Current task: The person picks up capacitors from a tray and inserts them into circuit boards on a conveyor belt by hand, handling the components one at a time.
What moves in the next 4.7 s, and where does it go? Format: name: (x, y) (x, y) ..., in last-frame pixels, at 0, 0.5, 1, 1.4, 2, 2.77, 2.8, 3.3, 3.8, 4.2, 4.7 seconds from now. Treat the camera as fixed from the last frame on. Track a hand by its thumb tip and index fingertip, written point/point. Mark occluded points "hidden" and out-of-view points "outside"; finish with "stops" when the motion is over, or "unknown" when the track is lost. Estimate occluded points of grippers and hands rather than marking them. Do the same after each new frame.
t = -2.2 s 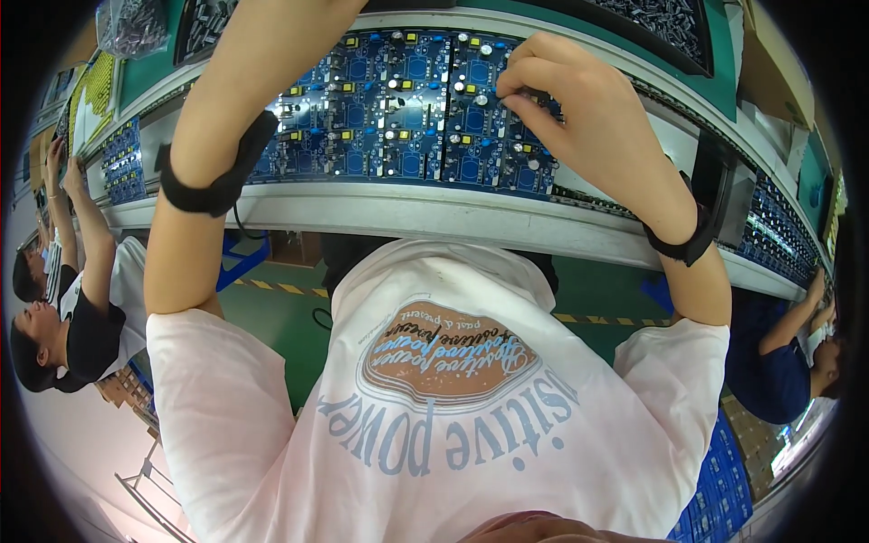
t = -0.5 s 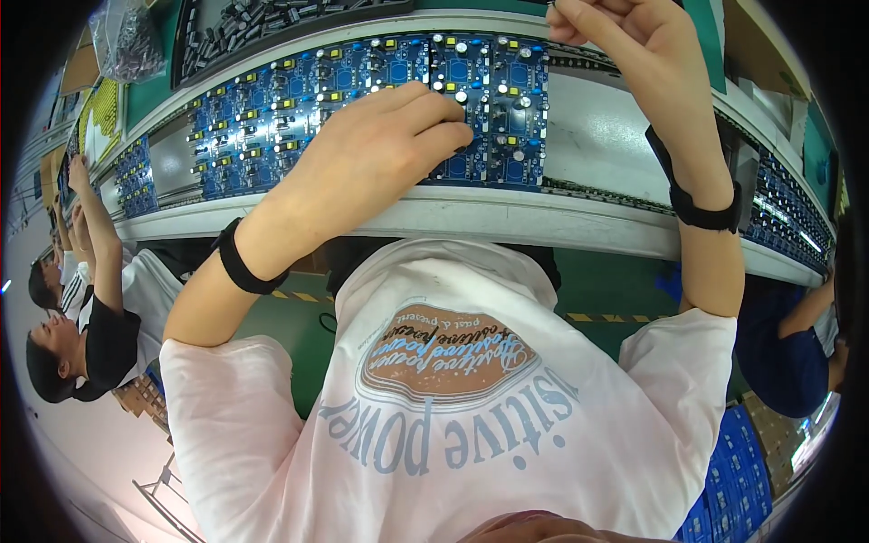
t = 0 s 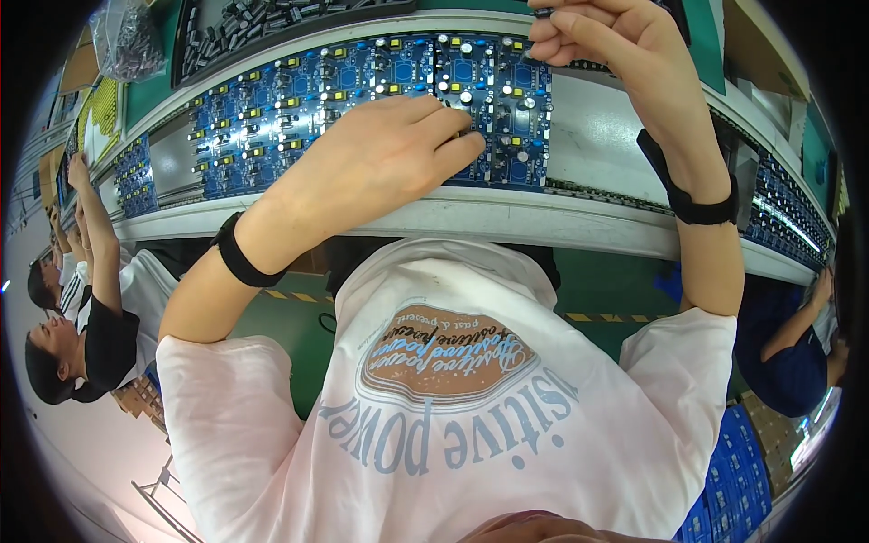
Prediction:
small black capacitor: (542, 14) (541, 60) (498, 141) (515, 139) hidden hidden hidden hidden hidden hidden hidden
large black capacitor: hidden hidden hidden hidden (370, 36) (415, 49) (417, 48) (437, 52) hidden hidden hidden
small black capacitor: hidden hidden hidden hidden hidden outside outside outside (530, 2) (534, 15) (487, 45)
left hand: (434, 160)/(465, 140) (357, 12)/outside outside (354, 17)/outside (365, 52)/(388, 35) (410, 56)/(420, 36) (412, 55)/(418, 37) (411, 60)/(439, 36) outside outside (370, 32)/(385, 14)
right hand: (556, 11)/(535, 6) (557, 65)/(543, 55) (513, 139)/(512, 126) (526, 141)/(527, 131) outside (636, 1)/outside (636, 0)/outside outside outside (552, 10)/(528, 5) (495, 41)/(495, 33)

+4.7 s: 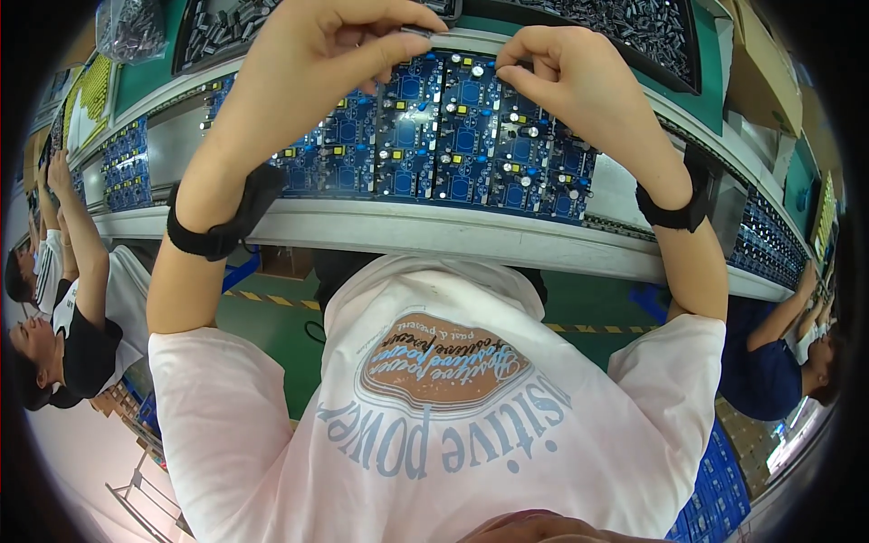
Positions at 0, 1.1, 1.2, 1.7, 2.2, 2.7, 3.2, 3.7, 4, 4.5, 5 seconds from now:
large black capacitor: (418, 31) (437, 75) (440, 81) (466, 114) (471, 114) (474, 112) hidden hidden hidden hidden hidden
small black capacitor: hidden hidden hidden (627, 22) (608, 45) (592, 56) (587, 61) (525, 91) (507, 114) (510, 114) (516, 112)
left hand: (400, 50)/(415, 34) (422, 85)/(437, 59) (427, 92)/(439, 68) (457, 117)/(471, 102) (447, 117)/(476, 102) (453, 118)/(477, 100) (462, 117)/(485, 103) outside outside outside (402, 55)/(426, 26)
right hand: (505, 71)/(506, 63) outside outside (685, 53)/(678, 40) (674, 86)/(663, 72) (652, 88)/(636, 75) (647, 97)/(638, 85) (536, 94)/(532, 79) (516, 113)/(515, 102) (518, 111)/(519, 102) (524, 108)/(524, 97)

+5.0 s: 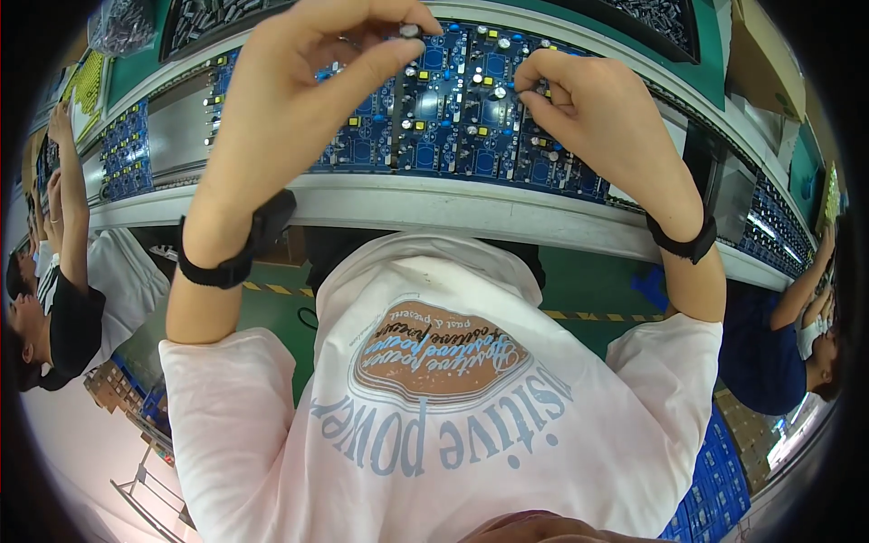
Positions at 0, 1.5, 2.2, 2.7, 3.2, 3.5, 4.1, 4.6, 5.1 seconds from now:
blue circuit board panel: (523, 107) (535, 99) (463, 85) stops
large black capacitor: (409, 31) (419, 102) (277, 83) (349, 85) (420, 123) (421, 127) (428, 126) hidden hidden
small black capacitor: hidden hidden hidden hidden outside (557, 10) (539, 24) (522, 30) (516, 38)
left hand: (399, 34)/(425, 6) (408, 116)/(423, 87) (269, 95)/(273, 68) (332, 99)/(340, 68) (409, 133)/(419, 115) (409, 136)/(419, 114) (401, 139)/(426, 114) (394, 138)/(423, 116) (400, 148)/(430, 124)
right hand: (527, 92)/(527, 81) (547, 91)/(542, 72) (582, 35)/(599, 32) outside (662, 26)/(662, 13) (577, 13)/(547, 1) (563, 23)/(530, 11) (541, 28)/(521, 21) (530, 39)/(515, 30)

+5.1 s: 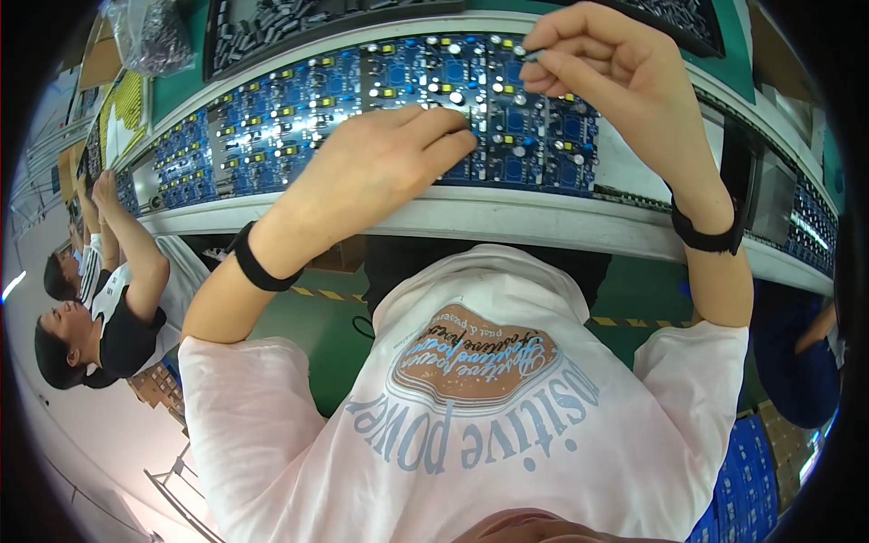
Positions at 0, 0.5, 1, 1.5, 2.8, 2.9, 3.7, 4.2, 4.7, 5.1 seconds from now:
small black capacitor: (531, 56) (522, 114) (516, 141) (523, 138) hidden hidden hidden hidden hidden hidden
small black capacitor: hidden hidden hidden hidden hidden hidden outside outside outside (572, 1)
left hand: (435, 165)/(461, 142) outside outside (383, 25)/(388, 6) (410, 59)/(420, 39) (422, 59)/(429, 39) (416, 62)/(439, 41) (418, 64)/(440, 41) (411, 65)/(441, 40) (457, 71)/(469, 51)
right hand: (544, 56)/(529, 47) (535, 114)/(527, 103) (533, 142)/(528, 134) (534, 142)/(532, 131) outside outside outside outside outside outside

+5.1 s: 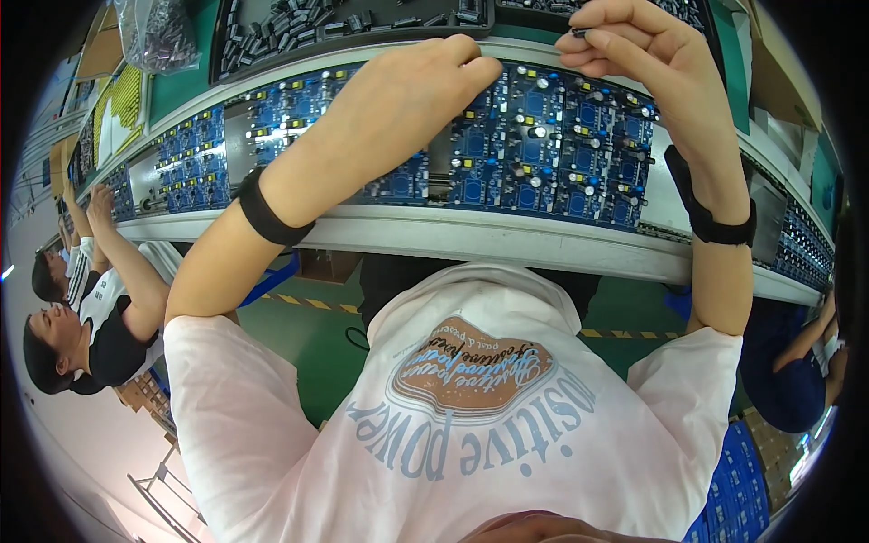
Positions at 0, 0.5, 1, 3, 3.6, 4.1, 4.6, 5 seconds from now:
small black capacitor: (578, 33) (568, 62) (517, 83) hidden hidden hidden hidden hidden
small black capacitor: hidden hidden hidden hidden (604, 63) (597, 81) (530, 122) (538, 124)
left hand: (462, 92)/(476, 73) outside (421, 7)/outside (475, 125)/(488, 110) (477, 125)/(494, 108) (492, 82)/(494, 66) outside (434, 10)/(439, 13)
right hand: (594, 29)/(574, 21) (580, 64)/(559, 57) (525, 79)/(527, 72) (662, 56)/(643, 50) (622, 61)/(592, 53) (611, 82)/(591, 67) (541, 120)/(540, 108) (547, 125)/(547, 116)

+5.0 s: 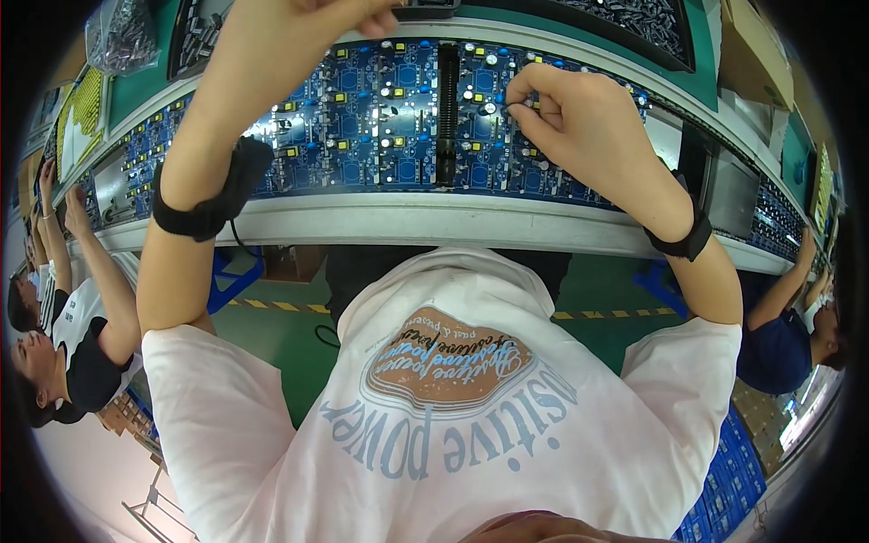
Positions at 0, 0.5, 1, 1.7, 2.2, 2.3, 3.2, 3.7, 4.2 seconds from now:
blue circuit board panel: (561, 124) (561, 124) (561, 124) (561, 124) (561, 124) (561, 124) (577, 125) (612, 134) (741, 178)
blue circuit board panel: (327, 118) (327, 118) (327, 118) (327, 118) (327, 118) (327, 118) (350, 115) (348, 113) (389, 114)
large black capacitor: hidden (431, 55) (450, 102) (474, 155) hidden hidden hidden hidden hidden
small black capacitor: hidden hidden hidden (603, 53) (583, 92) (577, 97) (526, 151) hidden hidden
left hand: outside (412, 57)/(438, 52) (437, 112)/(453, 86) (458, 161)/(474, 146) (463, 152)/(484, 139) (463, 152)/(484, 138) (255, 124)/(243, 98) (271, 131)/(249, 118) (316, 134)/(294, 117)
right hand: (517, 109)/(517, 100) (518, 106)/(522, 97) outside (614, 64)/(608, 54) (600, 95)/(577, 77) (593, 99)/(573, 84) (537, 151)/(538, 143) (560, 166)/(564, 160) (635, 122)/(633, 98)

